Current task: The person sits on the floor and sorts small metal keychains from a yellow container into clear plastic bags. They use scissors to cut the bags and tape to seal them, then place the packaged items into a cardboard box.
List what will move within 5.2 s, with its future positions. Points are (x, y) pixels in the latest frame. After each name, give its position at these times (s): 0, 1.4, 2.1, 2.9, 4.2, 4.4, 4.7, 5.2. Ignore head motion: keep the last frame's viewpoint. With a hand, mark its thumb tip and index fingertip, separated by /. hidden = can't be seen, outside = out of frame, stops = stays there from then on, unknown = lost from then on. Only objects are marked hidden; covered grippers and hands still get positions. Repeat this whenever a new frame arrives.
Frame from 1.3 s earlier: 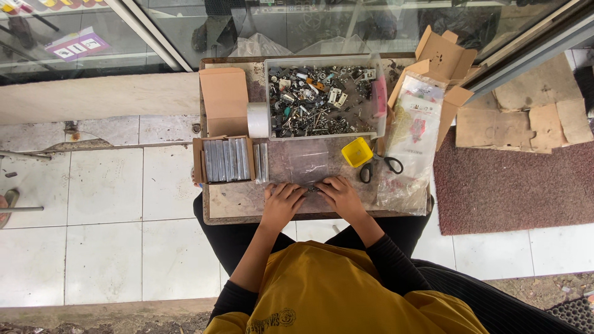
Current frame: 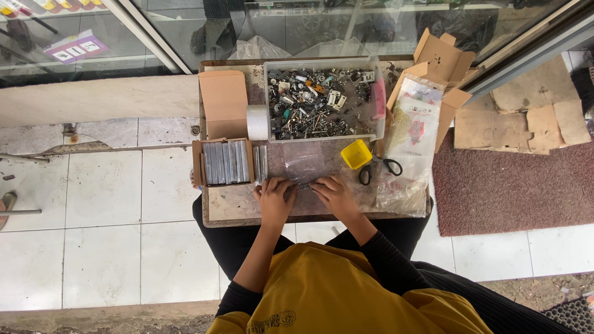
left hand: (296, 186)/(293, 185) (298, 191)/(295, 187) (293, 186)/(294, 182) (296, 192)/(299, 184) (304, 191)/(304, 187) stops
right hand: (312, 187)/(312, 185) (315, 190)/(316, 186) (315, 177)/(315, 173) (312, 182)/(312, 179) (331, 181)/(316, 174) (337, 194)/(331, 180) (328, 202)/(326, 185) (324, 206)/(323, 185)

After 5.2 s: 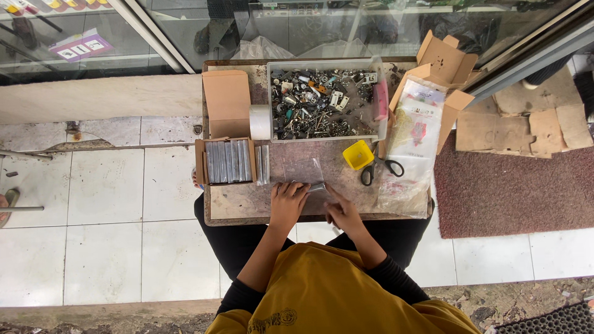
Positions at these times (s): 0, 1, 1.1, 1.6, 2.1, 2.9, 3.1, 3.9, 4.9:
clear plastic bag with metal rods: (309, 186) (306, 186) (305, 185) (306, 181) (304, 182) (300, 179) (300, 176) (308, 173) (301, 179)
left hand: (309, 192)/(308, 186) (299, 191)/(298, 185) (298, 190)/(298, 184) (303, 190)/(301, 184) (299, 187)/(299, 183) (295, 183)/(293, 178) (300, 184)/(295, 174) (300, 179)/(299, 172) (298, 181)/(295, 168)
right hand: (326, 206)/(325, 185) (310, 186)/(310, 183) (312, 183)/(312, 182) (310, 182)/(310, 180) (309, 188)/(308, 184) (307, 181)/(307, 176) (307, 179)/(307, 175) (318, 166)/(317, 156) (308, 180)/(310, 179)

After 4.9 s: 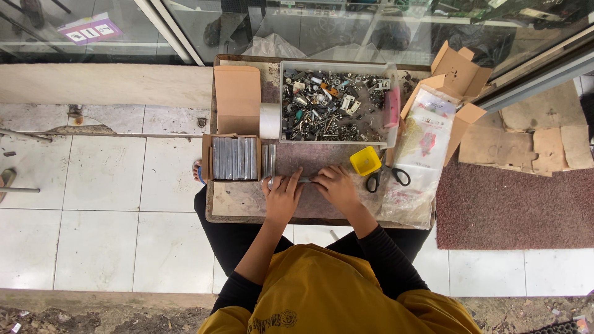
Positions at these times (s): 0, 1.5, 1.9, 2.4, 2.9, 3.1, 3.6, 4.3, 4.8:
left hand: (303, 182)/(301, 169) (266, 141)/(271, 145) (264, 139)/(271, 138) (265, 140)/(273, 143) (259, 138)/(275, 151) (258, 137)/(276, 150) (256, 139)/(273, 153) (264, 142)/(273, 147) (261, 151)/(269, 161)
right hand: (313, 182)/(315, 181) (395, 178)/(394, 173) (393, 178)/(391, 176) (393, 182)/(391, 178) (386, 183)/(384, 181) (387, 183)/(384, 181) (331, 173)/(326, 166) (271, 135)/(258, 106) (272, 140)/(255, 110)

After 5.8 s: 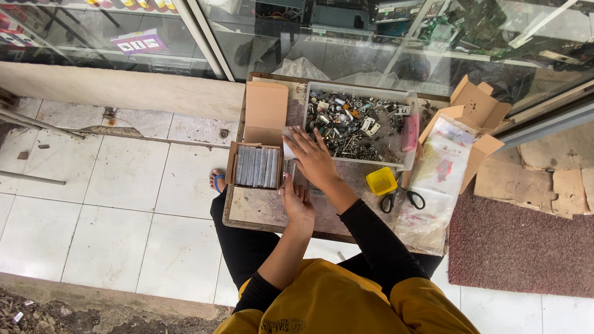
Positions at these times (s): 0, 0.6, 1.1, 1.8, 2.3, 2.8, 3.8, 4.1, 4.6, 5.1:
black-handled scissors: (401, 194) (401, 194) (400, 194) (409, 196) (345, 191) (311, 182) (311, 182) (311, 185) (320, 180) (423, 199)
piece of clear tape: hidden hidden hidden hidden hidden hidden hidden (287, 189) (286, 194) (293, 207)
left hand: (286, 174)/(290, 185) (283, 188)/(286, 179) (288, 191)/(290, 181) (286, 193)/(288, 181) (287, 193)/(289, 187) (287, 194)/(289, 183) (286, 194)/(290, 187) (284, 195)/(289, 185) (283, 196)/(291, 191) (292, 213)/(296, 210)
right hand: (295, 158)/(282, 136) (410, 197)/(416, 185) (385, 205)/(409, 186) (407, 207)/(414, 193) (340, 203)/(334, 184) (312, 191)/(306, 185) (307, 191)/(302, 185) (308, 193)/(302, 188) (317, 196)/(313, 175) (415, 205)/(430, 198)

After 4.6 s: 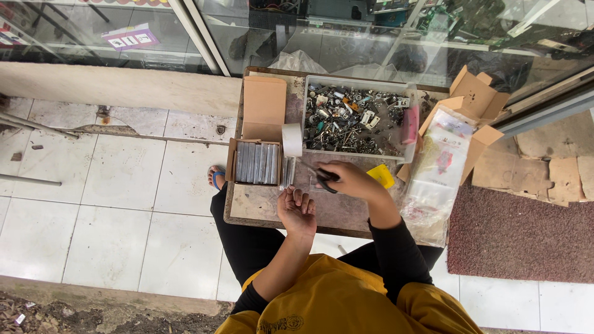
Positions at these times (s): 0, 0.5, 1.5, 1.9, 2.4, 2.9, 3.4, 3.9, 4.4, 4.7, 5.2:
clear plastic bag with metal rods: (319, 186) (319, 186) (319, 186) (319, 186) (331, 186) (332, 188) (335, 189) (335, 189) stops
black-handled scissors: (321, 174) (426, 192) (422, 181) stops
piece of clear tape: (287, 189) (294, 202) (332, 207) (348, 191) hidden hidden hidden hidden hidden hidden hidden
left hand: (284, 191)/(292, 186) (293, 209)/(297, 205) (326, 211)/(335, 207) (331, 199)/(335, 189) (325, 184)/(324, 176) (326, 186)/(326, 185) (321, 197)/(326, 194) (321, 195)/(324, 195) (323, 194)/(324, 194) (324, 193)/(320, 196) (325, 192)/(323, 192)
right hand: (318, 191)/(314, 170) (416, 198)/(430, 190) (339, 208)/(338, 206) (354, 194)/(354, 186) (338, 191)/(340, 175) (338, 191)/(340, 177) (340, 192)/(341, 177) (340, 192)/(340, 181) (336, 181)/(336, 189) (332, 193)/(335, 188) (332, 192)/(334, 185)

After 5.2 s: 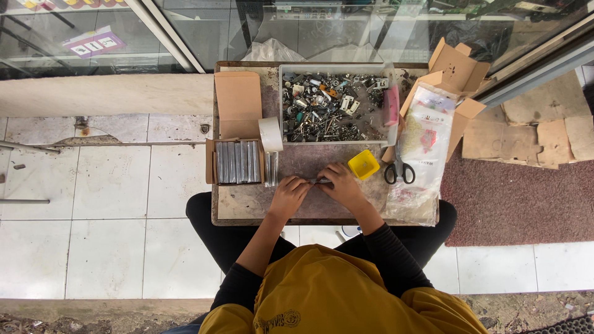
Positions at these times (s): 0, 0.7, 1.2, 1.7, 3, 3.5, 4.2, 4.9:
clear plastic bag with metal rods: (314, 182) (312, 182) (297, 169) (279, 170) stops
left hand: (309, 185)/(308, 185) (309, 182)/(309, 188) (290, 198)/(297, 196) (291, 200)/(296, 196) (300, 203)/(303, 193) (307, 206)/(306, 195) (325, 170)/(328, 161) (353, 123)/(353, 119)
right hand: (317, 184)/(318, 177) (317, 183)/(317, 179) (298, 170)/(300, 162) (282, 174)/(285, 163) (385, 135)/(382, 130) (367, 133)/(371, 130) (369, 118)/(365, 110) (364, 115)/(363, 107)

